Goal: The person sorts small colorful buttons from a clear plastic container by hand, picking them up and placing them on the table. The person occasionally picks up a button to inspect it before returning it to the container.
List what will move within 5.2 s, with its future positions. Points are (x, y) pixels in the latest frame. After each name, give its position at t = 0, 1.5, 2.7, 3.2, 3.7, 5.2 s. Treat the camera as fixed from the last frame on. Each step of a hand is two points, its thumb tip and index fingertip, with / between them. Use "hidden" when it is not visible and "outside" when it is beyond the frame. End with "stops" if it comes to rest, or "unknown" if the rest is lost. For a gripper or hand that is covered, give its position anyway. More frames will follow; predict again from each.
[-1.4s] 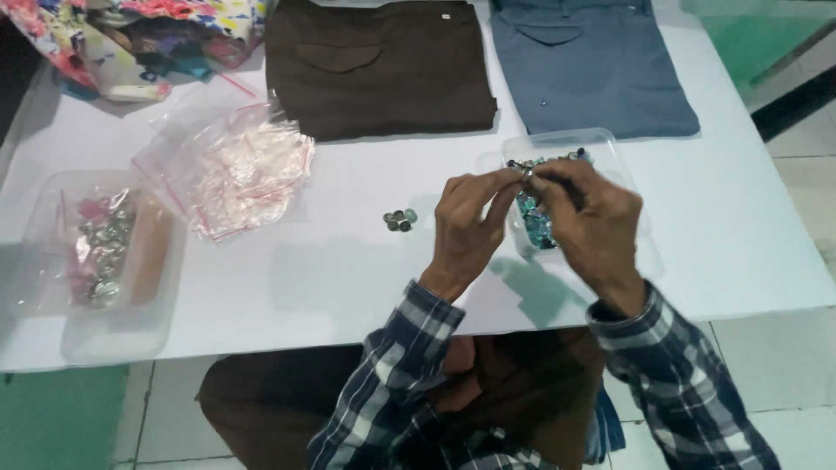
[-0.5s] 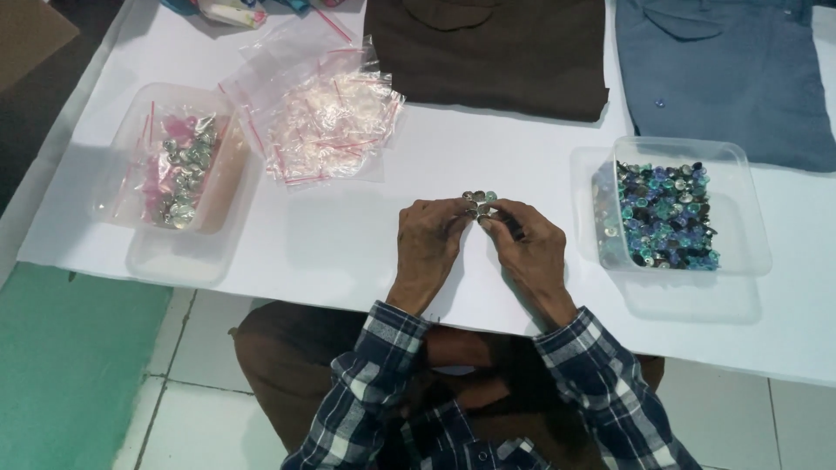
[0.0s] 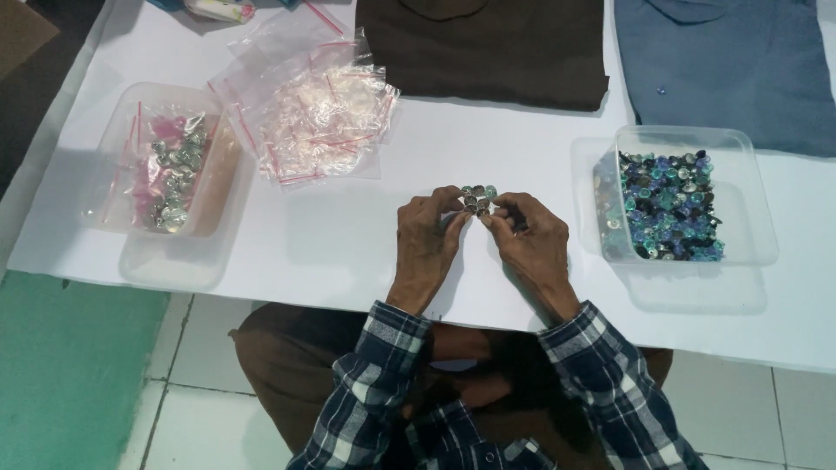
left hand: (466, 216)/(461, 195) (463, 222)/(461, 202) (469, 216)/(463, 192) (472, 213)/(460, 192) (471, 215)/(468, 193) (636, 209)/(654, 194)
right hand: (488, 217)/(496, 201) (486, 221)/(491, 208) (490, 216)/(497, 204) (490, 216)/(499, 207) (482, 211)/(491, 194) (699, 224)/(691, 216)

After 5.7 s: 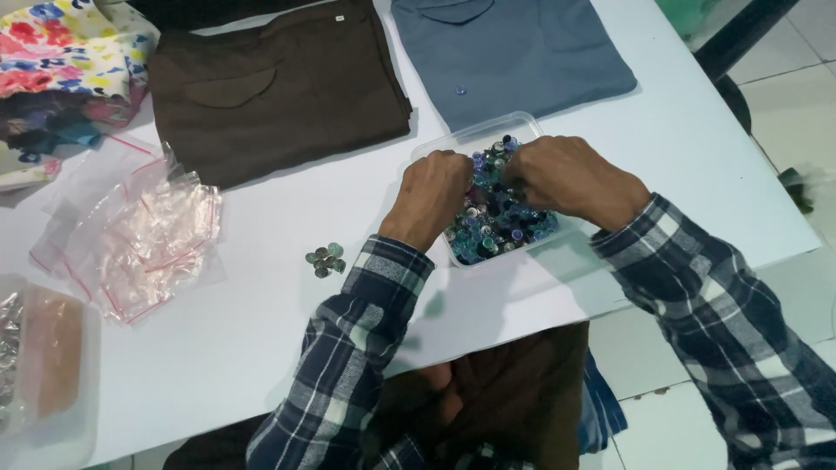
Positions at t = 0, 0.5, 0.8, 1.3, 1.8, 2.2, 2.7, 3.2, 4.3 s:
left hand: (457, 188)/(461, 185) (462, 188)/(470, 180) (488, 189)/(492, 172) (458, 162)/(467, 152) (455, 154)/(457, 147) (455, 156)/(457, 148) (455, 157)/(456, 149) (456, 158)/(457, 151) (460, 160)/(465, 153)
right hand: (530, 182)/(520, 180) (507, 193)/(497, 196) (500, 182)/(489, 183) (495, 193)/(480, 196) (482, 193)/(474, 179) (491, 179)/(483, 167) (495, 167)/(480, 161) (500, 172)/(493, 170) (486, 150)/(479, 142)

